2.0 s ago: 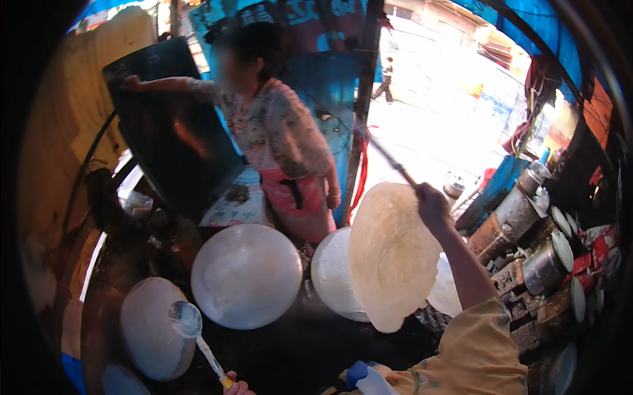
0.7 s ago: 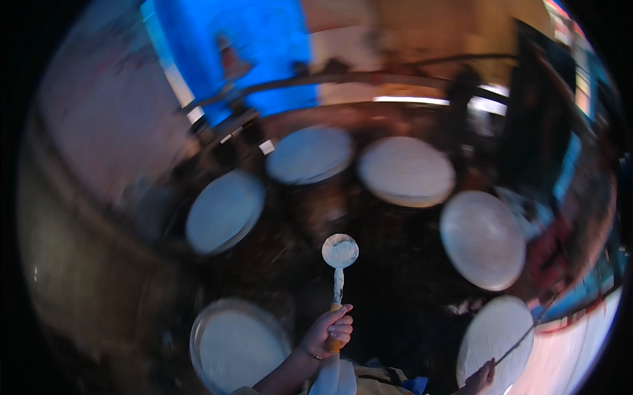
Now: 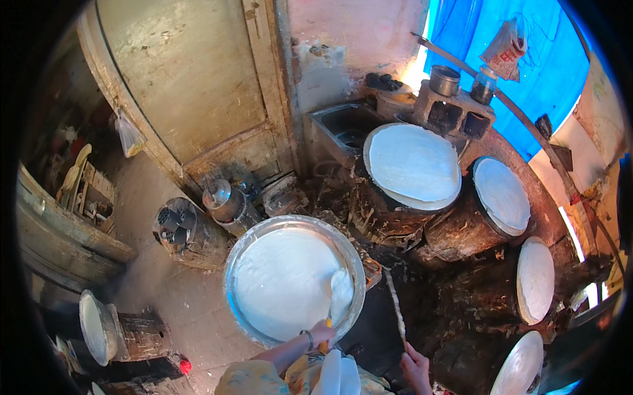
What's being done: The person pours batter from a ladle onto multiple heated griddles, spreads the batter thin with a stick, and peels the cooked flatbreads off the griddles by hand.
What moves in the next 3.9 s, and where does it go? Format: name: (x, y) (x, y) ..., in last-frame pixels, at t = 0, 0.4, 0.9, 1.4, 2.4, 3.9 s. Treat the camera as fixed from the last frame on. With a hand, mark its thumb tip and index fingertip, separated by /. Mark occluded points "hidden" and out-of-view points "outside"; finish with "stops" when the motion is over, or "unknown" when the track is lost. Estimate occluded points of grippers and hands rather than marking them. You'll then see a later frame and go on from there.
metal ladle with yellow handle: (336, 301) (339, 299) (324, 279) (345, 306) (435, 261) (533, 371)
flat wooden spreading stick: (398, 311) (367, 310) (382, 307) (368, 306) (441, 278) (510, 394)
left hand: (337, 334)/(337, 331) (336, 340)/(340, 335) (327, 311)/(324, 305) (349, 331)/(349, 329) (399, 310)/(406, 303) (519, 365)/(525, 365)
right hand: (403, 353)/(404, 344) (386, 350)/(385, 339) (396, 346)/(396, 334) (382, 340)/(380, 331) (424, 331)/(432, 319) outside

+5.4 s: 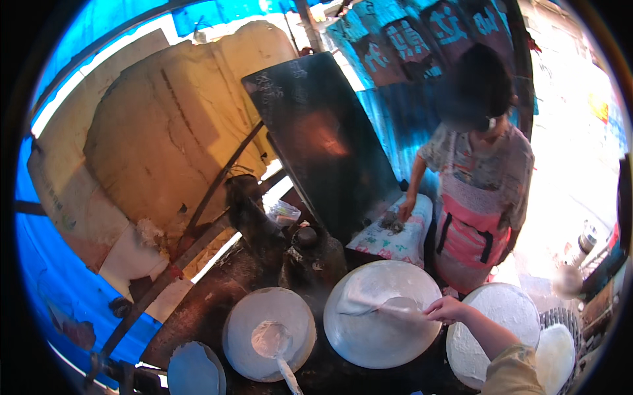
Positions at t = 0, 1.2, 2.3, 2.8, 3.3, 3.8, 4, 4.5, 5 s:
metal ladle with yellow handle: (282, 363) (290, 364) (304, 369) outside outside outside outside outside outside
flat wooden spreading stick: (396, 311) (392, 292) (399, 341) (380, 336) (409, 357) (427, 350) (420, 364) (446, 338) (401, 339)
left hand: outside outside/(321, 392) outside/(330, 394) outside outside outside outside outside outside
right hand: (428, 318)/(425, 315) (420, 304)/(418, 302) (442, 333)/(437, 333) (415, 355)/(408, 350) (413, 376)/(414, 381) (428, 367)/(430, 376) (431, 385)/(431, 389) (448, 357)/(449, 363) (404, 353)/(403, 347)

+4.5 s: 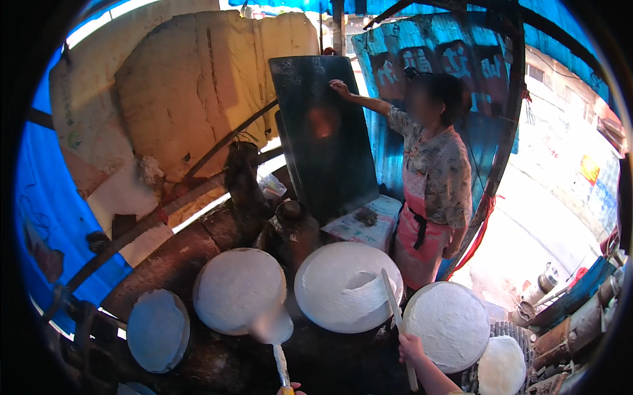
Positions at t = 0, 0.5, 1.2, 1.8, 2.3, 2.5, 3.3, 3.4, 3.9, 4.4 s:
metal ladle with yellow handle: (279, 354) (299, 353) (328, 299) (331, 314) (316, 290) (305, 290) (237, 373) (229, 379) outside outside
flat wooden spreading stick: (398, 318) (357, 310) (371, 313) (369, 310) (371, 282) (363, 303) (332, 316) (320, 304) (322, 322) (195, 302)
left hand: outside/(297, 385) outside/(312, 383) (326, 353)/(328, 337) (354, 339)/(350, 340) (327, 319)/(329, 315) (316, 323)/(321, 317) outside outside outside outside
right hand: (399, 336)/(400, 342) (359, 323)/(358, 320) (383, 324)/(384, 329) (371, 335)/(369, 338) (376, 316)/(373, 309) (373, 327)/(370, 325) (350, 332)/(350, 329) (350, 325)/(349, 321) (326, 333)/(324, 334) (197, 320)/(202, 321)

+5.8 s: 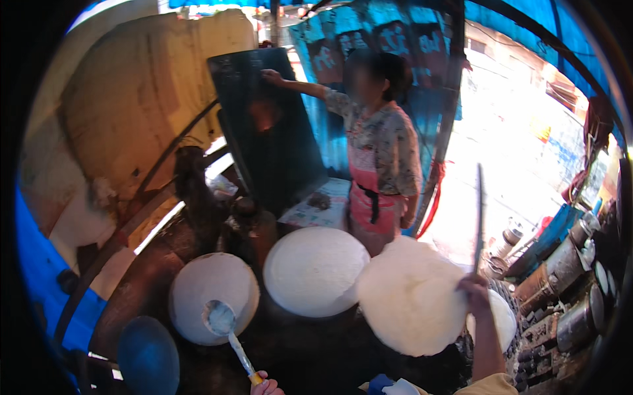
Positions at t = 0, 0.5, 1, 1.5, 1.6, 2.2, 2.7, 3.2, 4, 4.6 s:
metal ladle with yellow handle: (234, 343) (351, 283) (335, 301) outside outside outside hidden hidden (145, 381) (138, 348)
flat wooden spreading stick: (479, 232) (493, 281) (478, 315) (346, 279) (306, 336) outside outside hidden (169, 371) (172, 349)
thin round flatbread: (413, 296) (509, 299) (486, 317) hidden hidden hidden hidden hidden hidden hidden
left hand: (262, 385)/(263, 378) (354, 322)/(363, 317) (348, 338)/(353, 330) outside outside outside outside unknown
right hand: (463, 284)/(463, 284) (504, 297)/(504, 300) (471, 322)/(471, 324) (381, 312)/(380, 314) (348, 355)/(343, 352) outside outside unknown

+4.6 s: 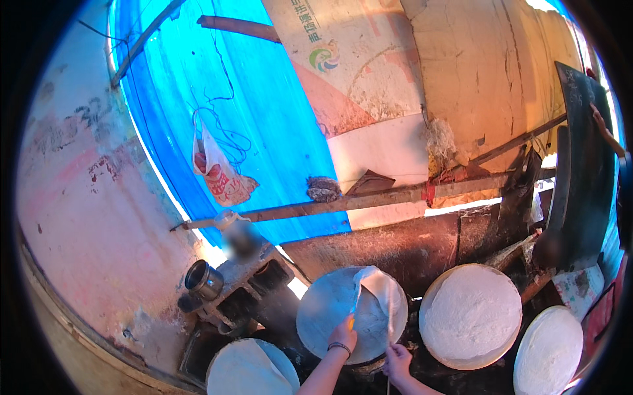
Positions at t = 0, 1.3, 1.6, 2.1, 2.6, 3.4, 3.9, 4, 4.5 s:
metal ladle with yellow handle: (356, 298) (276, 366) (243, 379) (245, 374) (260, 368) (276, 371) outside outside outside
flat wooden spreading stick: (391, 326) (368, 304) (371, 296) (348, 331) (371, 318) (390, 328) (330, 341) (313, 352) (372, 371)
left hand: (351, 331)/(348, 316) outside outside outside outside outside outside outside outside
right hand: (385, 346)/(384, 346) (380, 317)/(382, 314) (382, 308)/(384, 306) (383, 325)/(384, 326) (390, 307)/(392, 309) (409, 320)/(410, 321) (355, 360)/(351, 355) (327, 373)/(324, 368) (367, 383)/(367, 387)

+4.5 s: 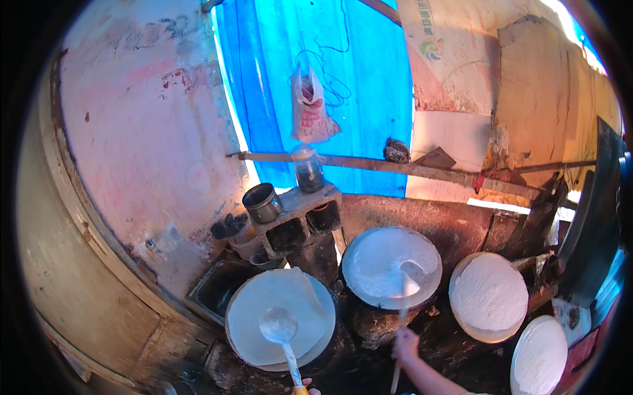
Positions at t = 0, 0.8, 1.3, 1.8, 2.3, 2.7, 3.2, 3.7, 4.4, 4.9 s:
metal ladle with yellow handle: (289, 353) (339, 322) (361, 322) (390, 287) (391, 307) (368, 277) (307, 337) (239, 393) outside (259, 384)
flat wooden spreading stick: (403, 321) (436, 292) (414, 298) (420, 290) (397, 307) (417, 261) (432, 301) (366, 302) (309, 294) (371, 298)
thin round flatbread: (277, 316) (277, 316) (277, 316) (277, 316) (277, 316) (277, 316) (277, 316) (277, 316) (273, 319) (315, 335)
left hand: outside/(307, 382) (342, 374)/(345, 355) (360, 373)/(366, 356) (384, 337)/(388, 323) (416, 324)/(412, 327) (382, 299)/(386, 294) (318, 373)/(327, 364) outside outside outside
right hand: (395, 333)/(394, 337) (433, 299)/(430, 296) (416, 300)/(414, 297) (424, 305)/(423, 306) (406, 326)/(404, 328) (422, 292)/(417, 290) (427, 322)/(425, 326) (392, 328)/(390, 322) (319, 314)/(324, 314) (369, 335)/(370, 338)

